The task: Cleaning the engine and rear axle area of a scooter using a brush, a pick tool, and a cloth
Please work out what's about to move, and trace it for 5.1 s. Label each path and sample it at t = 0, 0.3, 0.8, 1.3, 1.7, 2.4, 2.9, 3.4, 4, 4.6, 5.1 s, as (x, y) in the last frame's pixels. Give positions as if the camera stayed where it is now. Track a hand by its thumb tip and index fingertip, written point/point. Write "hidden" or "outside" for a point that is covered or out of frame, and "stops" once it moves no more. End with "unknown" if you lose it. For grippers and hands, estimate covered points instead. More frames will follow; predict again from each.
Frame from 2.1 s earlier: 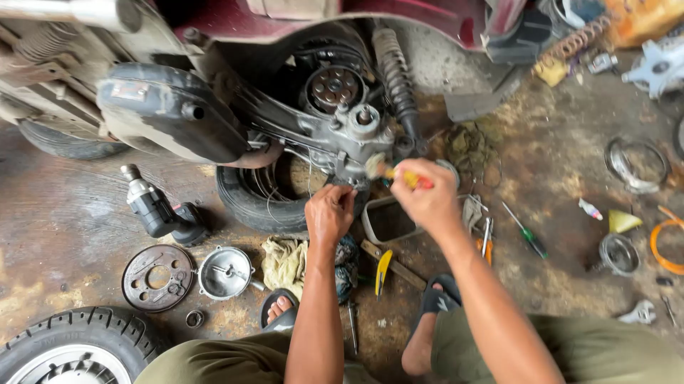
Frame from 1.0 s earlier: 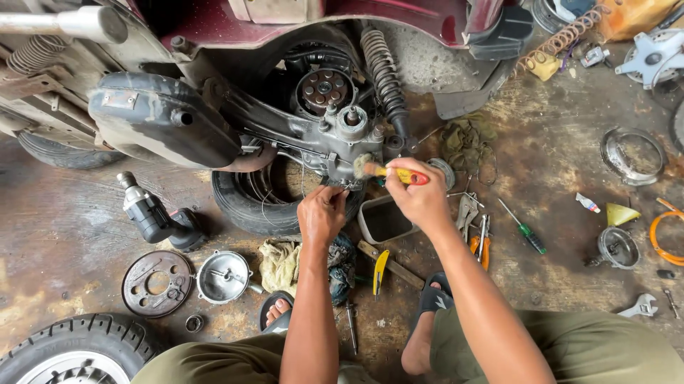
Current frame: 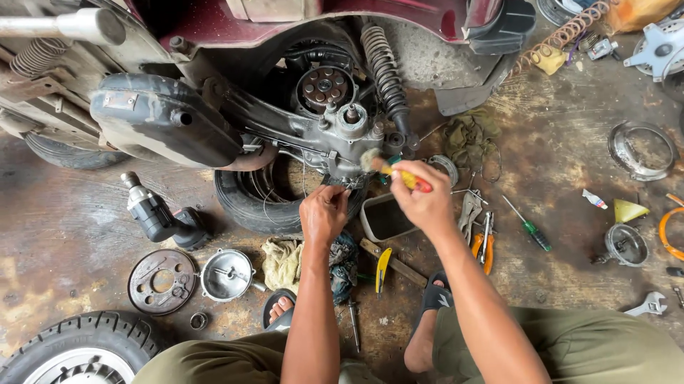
yellow and red handled brush: (395, 173) (393, 180) (406, 170) (416, 175) (404, 191) (409, 186) (401, 195) (399, 208) (409, 199) (404, 192) (395, 194)
left hand: (349, 192)/(345, 194) (348, 192)/(343, 195) (345, 190)/(341, 189) (337, 183)/(333, 182) (340, 186)/(337, 184) (341, 185)/(336, 184) (342, 191)/(339, 190) stops
right hand: (398, 176)/(392, 171) (395, 182)/(390, 175) (408, 171)/(403, 167) (414, 175)/(412, 170) (410, 191)/(402, 188) (413, 184)/(406, 178) (407, 191)/(399, 186) (409, 210)/(405, 205) (413, 199)/(408, 198) (409, 191)/(403, 183) (401, 194)/(395, 186)

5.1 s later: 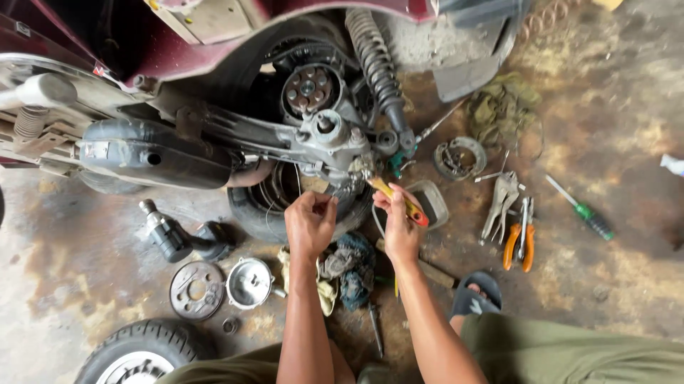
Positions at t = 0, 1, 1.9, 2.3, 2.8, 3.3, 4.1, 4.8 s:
yellow and red handled brush: (391, 194) (371, 191) (373, 195) (381, 187) (378, 187) (375, 191) (373, 194) (380, 179)
right hand: (398, 193)/(391, 184) (379, 202)/(378, 187) (377, 209)/(381, 197) (386, 203)/(388, 191) (384, 200)/(385, 190) (380, 207)/(382, 194) (385, 200)/(372, 204) (390, 192)/(377, 188)

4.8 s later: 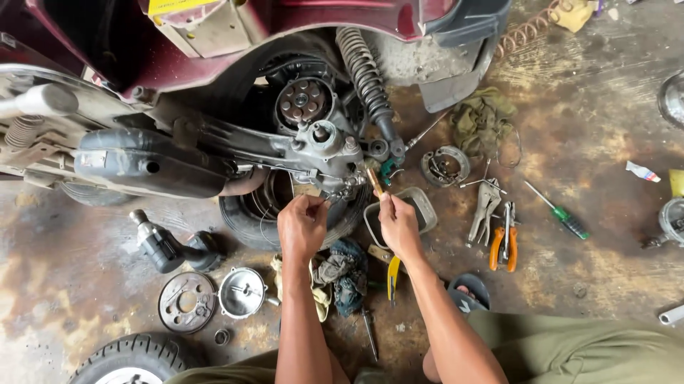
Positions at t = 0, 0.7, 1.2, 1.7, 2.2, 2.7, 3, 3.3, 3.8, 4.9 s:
yellow and red handled brush: (376, 186) (357, 206) (354, 201) (340, 221) (347, 226) (426, 226) (416, 216) (413, 215) (435, 219) (435, 219)
teal air blow gun with coiled hose: (387, 169) (387, 169) (387, 169) (387, 169) (387, 169) (387, 169) (387, 169) (387, 169) (387, 169) (419, 173)
dark blue-grey rag: (343, 274) (343, 274) (343, 274) (343, 274) (343, 274) (343, 274) (346, 271) (346, 267) (353, 282) (323, 259)
left hand: (323, 202)/(322, 204) (321, 197)/(318, 200) (322, 198)/(318, 200) (323, 198)/(319, 200) (324, 202)/(321, 201) (331, 211)/(325, 214) (354, 258)/(329, 244) (349, 263)/(332, 248) (353, 232)/(349, 234) (373, 220)/(370, 222)
right hand: (385, 199)/(372, 195) (367, 219)/(362, 217) (370, 208)/(367, 202) (359, 226)/(362, 214) (365, 230)/(365, 223) (428, 231)/(434, 219) (427, 213)/(433, 201) (423, 214)/(442, 196) (440, 187)/(449, 178) (420, 185)/(424, 161)

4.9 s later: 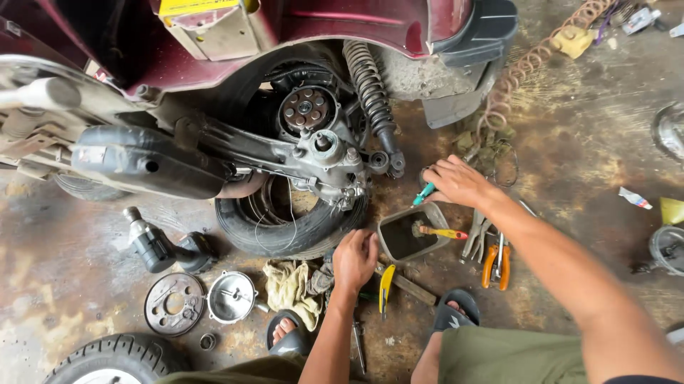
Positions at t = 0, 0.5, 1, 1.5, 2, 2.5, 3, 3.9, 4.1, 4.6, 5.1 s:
teal air blow gun with coiled hose: (426, 192) (418, 215) (389, 226) (375, 220) (404, 209) (377, 218) (370, 224) (402, 203) (399, 194) (394, 191) (383, 213)
dark blue-grey rag: (323, 274) (349, 289) stops
left hand: (376, 237)/(373, 239) (343, 219)/(329, 207) (339, 214)/(336, 213) (337, 213)/(334, 212) (336, 213)/(332, 210) (338, 212)/(334, 210) (337, 212)/(334, 211) (336, 212)/(333, 211) (339, 215)/(337, 214) stops
right hand: (427, 202)/(432, 178) (417, 209)/(409, 191) (395, 217)/(395, 200) (382, 208)/(381, 198) (405, 206)/(410, 190) (392, 219)/(392, 207) (382, 223)/(382, 210) (410, 193)/(406, 184) (404, 196)/(407, 185) (402, 195)/(407, 188) (395, 216)/(397, 201)

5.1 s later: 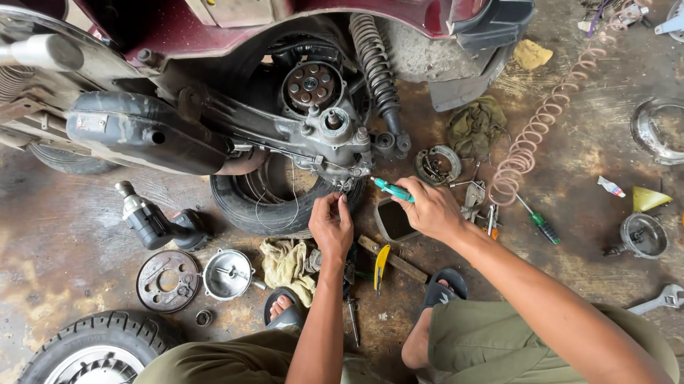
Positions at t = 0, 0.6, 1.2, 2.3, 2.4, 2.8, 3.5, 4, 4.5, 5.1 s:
teal air blow gun with coiled hose: (394, 190) (397, 179) (369, 187) (392, 165) (399, 157) (407, 171) (390, 171) (389, 166) (393, 169) (377, 199)
right hand: (396, 198)/(398, 183) (400, 187)/(404, 174) (380, 192)/(380, 183) (394, 174)/(399, 163) (398, 167)/(404, 155) (408, 178)/(407, 166) (391, 179)/(392, 167) (393, 174)/(394, 163) (398, 178)/(399, 164) (389, 207)/(385, 189)

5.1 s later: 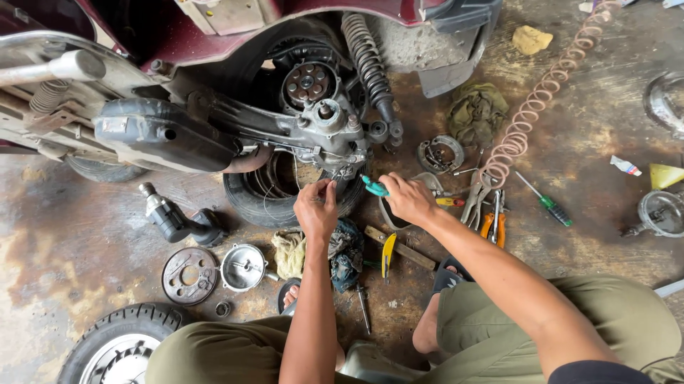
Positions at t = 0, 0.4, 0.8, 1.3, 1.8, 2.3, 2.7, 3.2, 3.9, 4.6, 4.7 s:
teal air blow gun with coiled hose: (375, 188) (368, 192) (363, 197) (357, 201) (367, 203) (366, 205) (357, 198) (354, 199) (368, 198) (377, 189) (374, 191)
left hand: (334, 184)/(330, 183) (331, 182)/(329, 181) (333, 181)/(329, 181) (333, 180)/(331, 179) (347, 187)/(346, 183) (328, 196)/(336, 202) (325, 195)/(331, 191) (326, 192)/(332, 187) stops
right hand: (388, 195)/(382, 177) (385, 198)/(378, 181) (378, 194)/(373, 183) (372, 194)/(365, 184) (386, 203)/(376, 189) (383, 205)/(373, 189) (376, 195)/(372, 186) (374, 196)/(369, 188) (387, 193)/(379, 186) (395, 193)/(386, 176) (389, 193)/(381, 176)

